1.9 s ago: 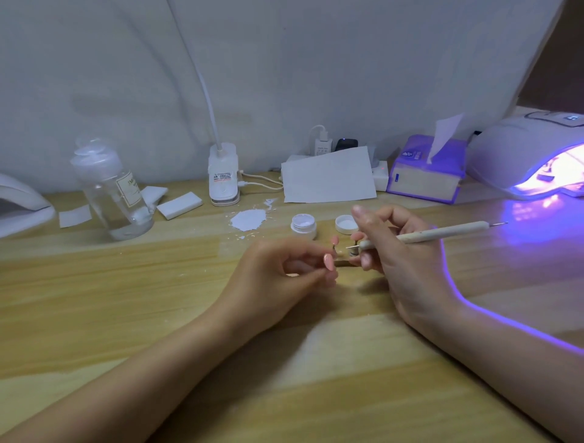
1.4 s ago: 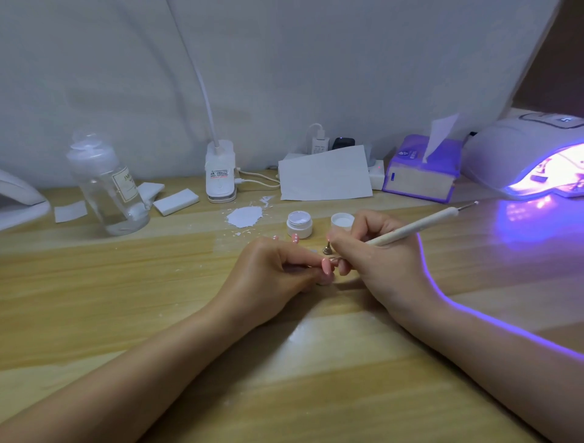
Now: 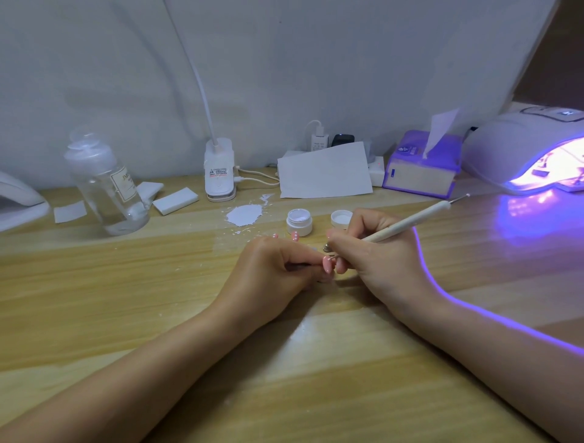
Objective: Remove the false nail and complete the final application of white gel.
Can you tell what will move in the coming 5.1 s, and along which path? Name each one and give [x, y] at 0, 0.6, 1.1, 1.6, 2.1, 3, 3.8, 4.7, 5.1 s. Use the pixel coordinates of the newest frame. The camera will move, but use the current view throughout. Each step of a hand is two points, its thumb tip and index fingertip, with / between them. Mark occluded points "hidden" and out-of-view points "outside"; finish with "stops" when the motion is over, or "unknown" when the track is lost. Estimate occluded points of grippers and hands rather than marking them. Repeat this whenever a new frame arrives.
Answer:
white dotting tool: [400, 227] [400, 227] [400, 227] [400, 227] [400, 227] [416, 228] [313, 173] [414, 233] [405, 234]
left hand: [329, 272]/[343, 260] [330, 271]/[345, 263] [330, 270]/[344, 261] [330, 270]/[346, 259] [330, 271]/[344, 261] [333, 268]/[339, 268] [336, 262]/[336, 269] [333, 266]/[337, 270] [335, 270]/[344, 269]
right hand: [324, 233]/[352, 248] [323, 233]/[352, 249] [323, 236]/[352, 249] [325, 235]/[352, 249] [325, 232]/[352, 248] [340, 201]/[355, 235] [290, 192]/[308, 195] [333, 218]/[361, 246] [331, 231]/[360, 250]

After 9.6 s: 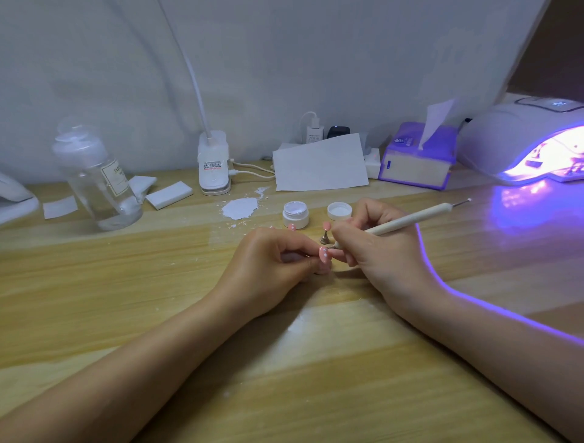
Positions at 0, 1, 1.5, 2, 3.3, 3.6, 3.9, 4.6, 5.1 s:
left hand: [332, 259]/[339, 260] [332, 260]/[340, 260] [332, 260]/[339, 260] [331, 253]/[342, 252] [327, 259]/[336, 270] stops
right hand: [328, 227]/[360, 238] [325, 229]/[358, 242] [326, 227]/[359, 242] [325, 217]/[353, 219] [321, 224]/[352, 243] [321, 223]/[351, 242] [321, 225]/[353, 242] [320, 224]/[351, 242] [327, 204]/[361, 233]

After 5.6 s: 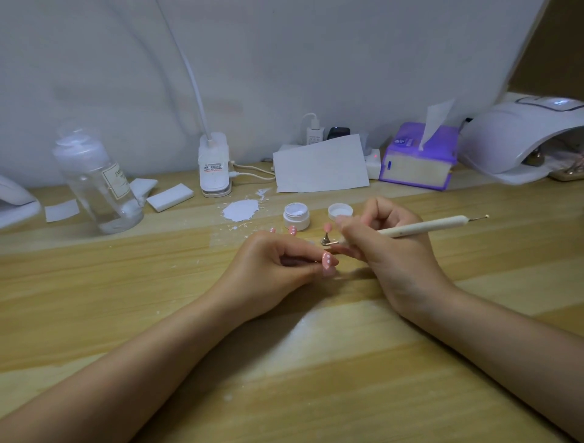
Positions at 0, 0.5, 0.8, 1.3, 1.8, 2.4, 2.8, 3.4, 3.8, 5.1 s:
white dotting tool: [408, 230] [427, 225] [427, 225] [426, 223] [427, 223] [419, 222] [419, 222] [435, 225] [387, 166] [312, 167]
pink false nail on a metal holder: [327, 260] [312, 215] [305, 199] [314, 229] [308, 230] stops
pink false nail on a metal holder: [328, 227] [328, 227] [328, 227] [328, 227] [328, 227] [329, 231] [332, 238] [332, 250] stops
left hand: [334, 270]/[339, 263] [327, 224]/[323, 220] [317, 212]/[312, 207] [323, 240]/[321, 213] [340, 240]/[335, 225] [335, 234]/[332, 234] [329, 226]/[331, 231] [342, 263]/[345, 262] [333, 255]/[346, 257] [332, 254]/[346, 254]
right hand: [330, 215]/[363, 233] [362, 185]/[366, 215] [360, 187]/[368, 218] [358, 188]/[366, 217] [359, 191]/[372, 218] [357, 199]/[363, 227] [358, 198]/[360, 227] [364, 182]/[368, 210] [320, 147]/[326, 188] [286, 188]/[300, 192]

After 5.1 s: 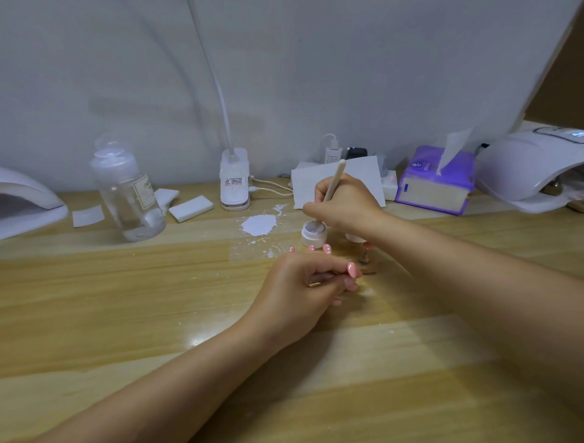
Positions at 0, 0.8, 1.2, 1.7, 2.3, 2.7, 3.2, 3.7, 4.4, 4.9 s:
white dotting tool: [332, 187] [440, 229] [438, 248] [434, 247] stops
right hand: [305, 206]/[319, 211] [361, 195]/[366, 226] [357, 236]/[391, 263] [358, 241]/[389, 263] stops

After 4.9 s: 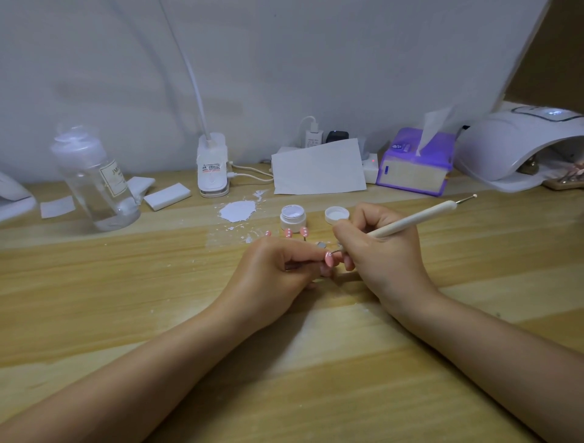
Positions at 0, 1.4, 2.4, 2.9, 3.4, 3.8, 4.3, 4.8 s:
pink false nail on a metal holder: [329, 259] [329, 259] [329, 258] [329, 258] [329, 258] [329, 254] [323, 248] [324, 251]
left hand: [329, 262]/[338, 265] [329, 263]/[340, 266] [326, 262]/[341, 267] [325, 263]/[340, 270] [324, 266]/[342, 272] [328, 262]/[343, 264] [329, 255]/[344, 250] [330, 259]/[345, 254]

